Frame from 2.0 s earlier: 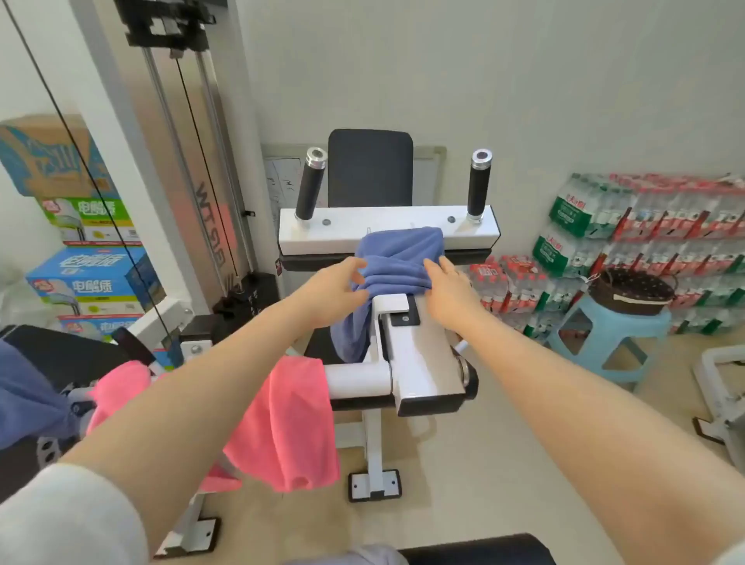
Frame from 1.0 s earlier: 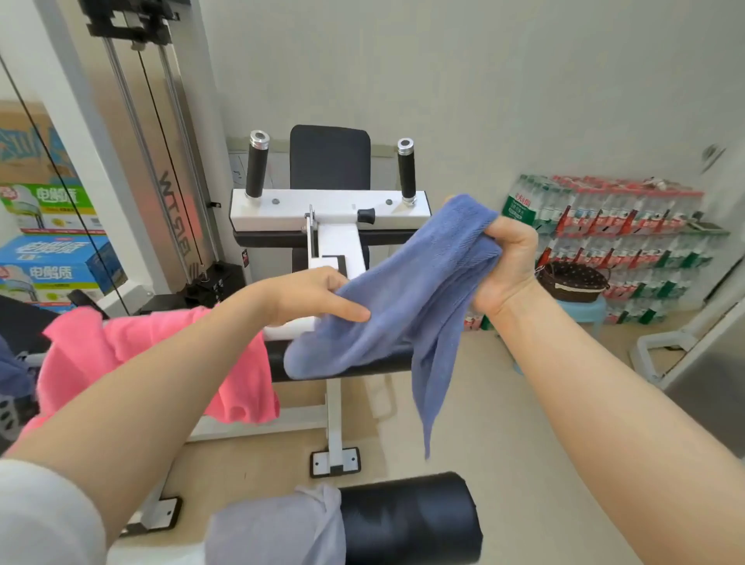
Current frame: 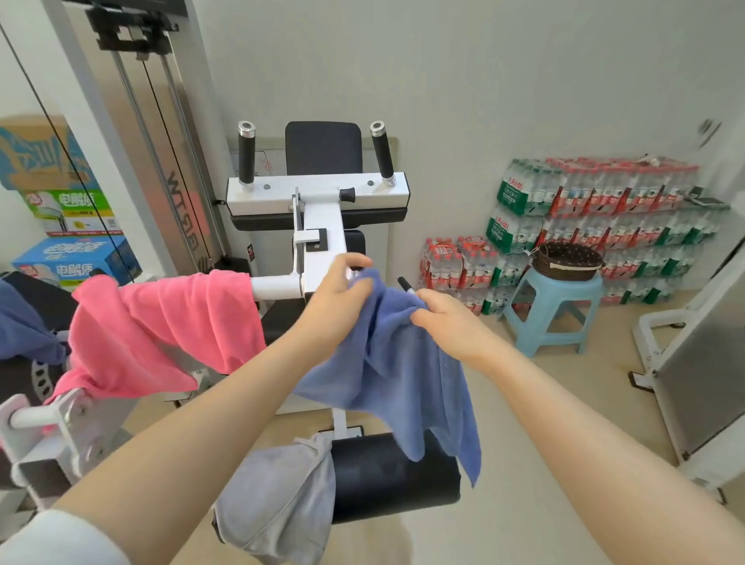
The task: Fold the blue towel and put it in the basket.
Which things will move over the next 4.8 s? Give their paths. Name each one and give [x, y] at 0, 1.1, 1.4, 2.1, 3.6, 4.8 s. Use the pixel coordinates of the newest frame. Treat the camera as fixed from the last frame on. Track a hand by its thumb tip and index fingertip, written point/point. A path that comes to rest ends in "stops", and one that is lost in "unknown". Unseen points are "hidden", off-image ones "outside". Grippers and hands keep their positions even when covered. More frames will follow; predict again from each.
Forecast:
blue towel: [398, 363] [398, 349] [365, 384] [382, 383] [393, 401] [362, 383]
left hand: [370, 282]/[377, 267] [361, 305]/[359, 300] [394, 307]/[388, 297] [373, 294]/[383, 276] [400, 310]/[426, 319] [296, 312]/[298, 339]
right hand: [410, 317]/[416, 323] [412, 308]/[430, 321] [388, 292]/[398, 293] [402, 307]/[389, 281] [404, 316]/[430, 338] [461, 370]/[448, 350]

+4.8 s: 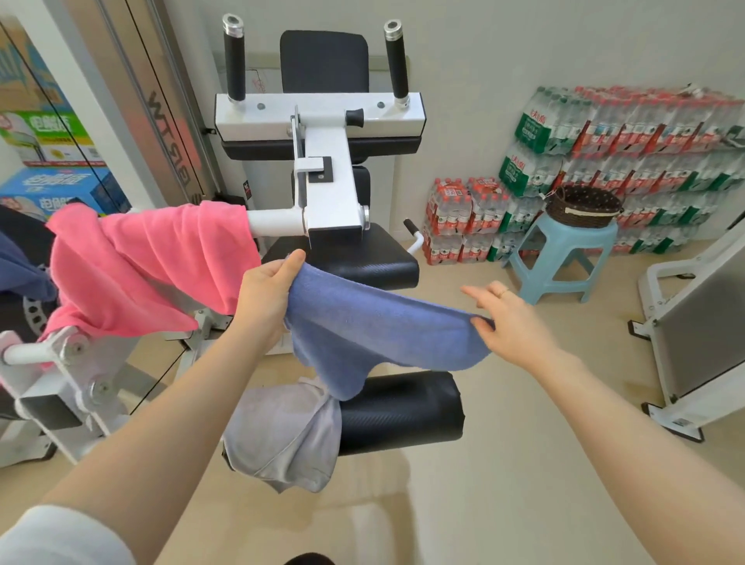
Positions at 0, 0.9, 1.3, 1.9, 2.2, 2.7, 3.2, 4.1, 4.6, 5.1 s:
blue towel: [372, 326] [335, 323] [349, 400] [356, 405] [350, 383] [351, 390] [350, 409] [349, 415] [354, 415] [346, 408]
left hand: [300, 249]/[303, 279] [249, 280]/[254, 295] [267, 392]/[271, 413] [287, 385]/[291, 408] [287, 333]/[289, 357] [279, 373]/[290, 385] [273, 427]/[274, 406] [351, 412]/[355, 368] [347, 391]/[344, 377] [302, 381]/[287, 379]
right hand: [478, 315]/[464, 294] [452, 302]/[445, 296] [446, 439]/[433, 443] [451, 428]/[444, 436] [431, 365]/[424, 364] [424, 392]/[427, 400] [423, 446]/[428, 445] [394, 402]/[408, 393] [419, 382]/[424, 367] [420, 372]/[420, 370]

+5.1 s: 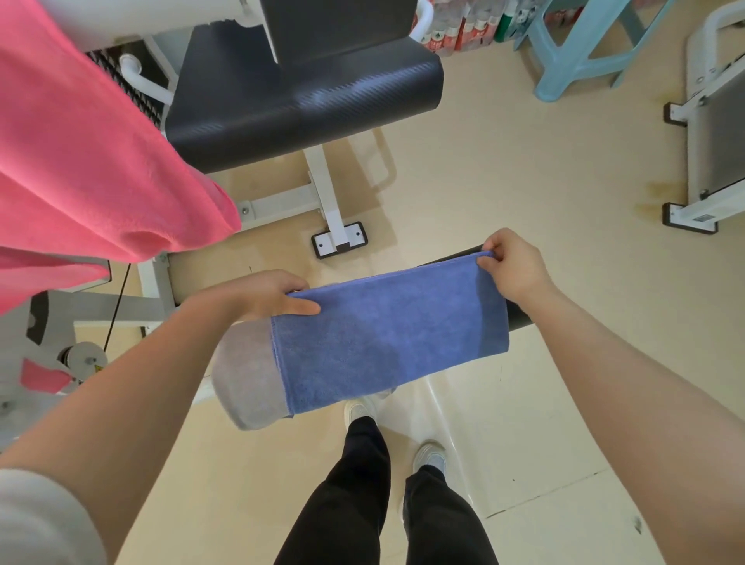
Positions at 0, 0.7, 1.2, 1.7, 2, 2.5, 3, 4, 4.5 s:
blue towel: [391, 331] [378, 332] [393, 329] [401, 337] [391, 339] [326, 359] [305, 359] [459, 318] outside
left hand: [317, 308]/[295, 312] [299, 296]/[299, 263] [383, 364]/[348, 307] [415, 362]/[369, 275] [414, 374]/[375, 276] [289, 308]/[309, 320] [265, 316]/[250, 282] [421, 273]/[406, 265] outside/[718, 176]
right hand: [484, 258]/[483, 255] [456, 254]/[461, 232] [478, 306]/[492, 266] [464, 305]/[455, 297] [428, 324]/[414, 288] [280, 376]/[282, 340] [336, 357]/[359, 290] [494, 305]/[462, 278] outside

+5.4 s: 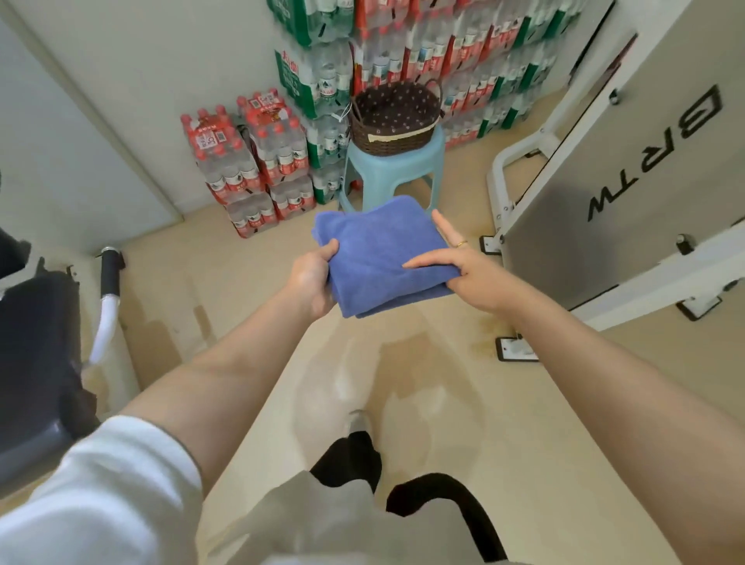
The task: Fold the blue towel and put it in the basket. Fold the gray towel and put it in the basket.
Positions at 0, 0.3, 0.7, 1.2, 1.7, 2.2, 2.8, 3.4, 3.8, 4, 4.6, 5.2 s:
blue towel: [387, 256] [409, 187] [427, 102] [401, 96] [391, 126] [393, 125] [391, 119] stops
left hand: [342, 243]/[353, 242] [383, 157]/[384, 147] [395, 93]/[383, 92] [404, 102]/[383, 98] [391, 136]/[367, 119] [388, 144]/[372, 117] [366, 139]/[359, 140] [296, 441]/[281, 436] outside outside outside outside
right hand: [449, 278]/[407, 268] [456, 157]/[444, 174] [443, 81]/[447, 69] [409, 92]/[409, 81] [407, 133]/[403, 115] [414, 134]/[417, 115] [396, 98]/[396, 106] [284, 345]/[283, 348] outside outside outside outside

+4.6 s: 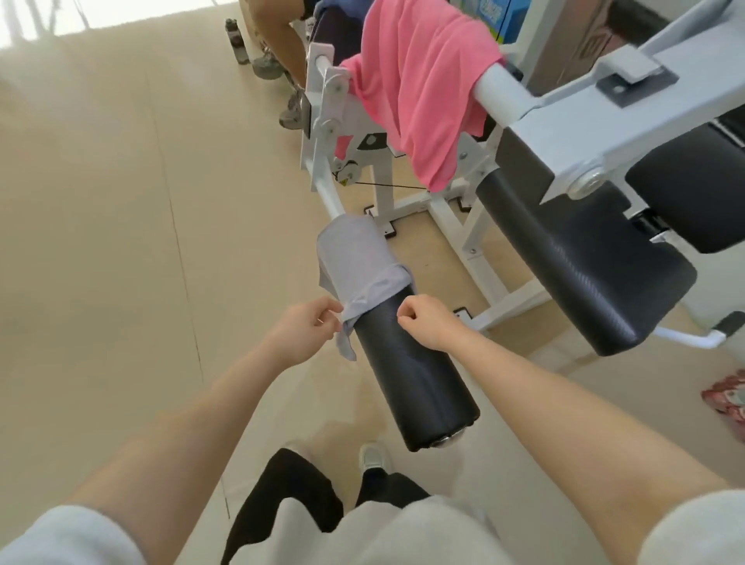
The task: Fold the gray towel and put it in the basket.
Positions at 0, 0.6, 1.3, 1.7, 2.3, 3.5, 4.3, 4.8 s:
gray towel: [361, 266] [359, 261] [341, 283] [315, 298] [335, 368] [293, 237] [239, 254] [248, 288]
left hand: [328, 314]/[340, 309] [318, 220]/[329, 227] [367, 232]/[388, 252] [324, 272]/[326, 289] [316, 290]/[321, 309] [269, 145]/[288, 163] [251, 212]/[245, 222] [259, 231]/[263, 240]
right hand: [403, 315]/[403, 322] [375, 273]/[399, 288] [364, 277]/[353, 250] [350, 285]/[344, 263] [343, 410]/[342, 391] [275, 284]/[260, 292] [234, 273]/[208, 273] [257, 273]/[248, 278]

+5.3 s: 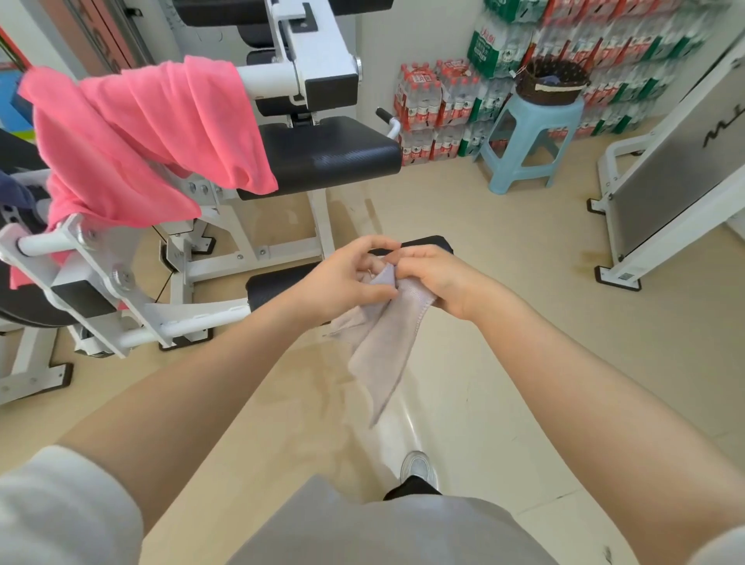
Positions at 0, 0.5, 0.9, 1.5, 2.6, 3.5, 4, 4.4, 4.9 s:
gray towel: [384, 332] [402, 325] [367, 310] [407, 319] [359, 285] [383, 285] [405, 288] [390, 264] [348, 171]
left hand: [398, 290]/[401, 252] [386, 246]/[380, 234] [384, 249]/[388, 239] [383, 239]/[401, 233] [276, 231]/[290, 217] [300, 255]/[316, 244] [311, 257]/[325, 247] [290, 256]/[303, 238] [249, 141]/[255, 121]
right hand: [393, 277]/[372, 272] [403, 264]/[392, 257] [385, 260]/[391, 265] [390, 242]/[411, 260] [445, 262]/[454, 266] [484, 257]/[480, 245] [501, 248]/[487, 245] [470, 215]/[462, 203] [428, 111]/[422, 101]

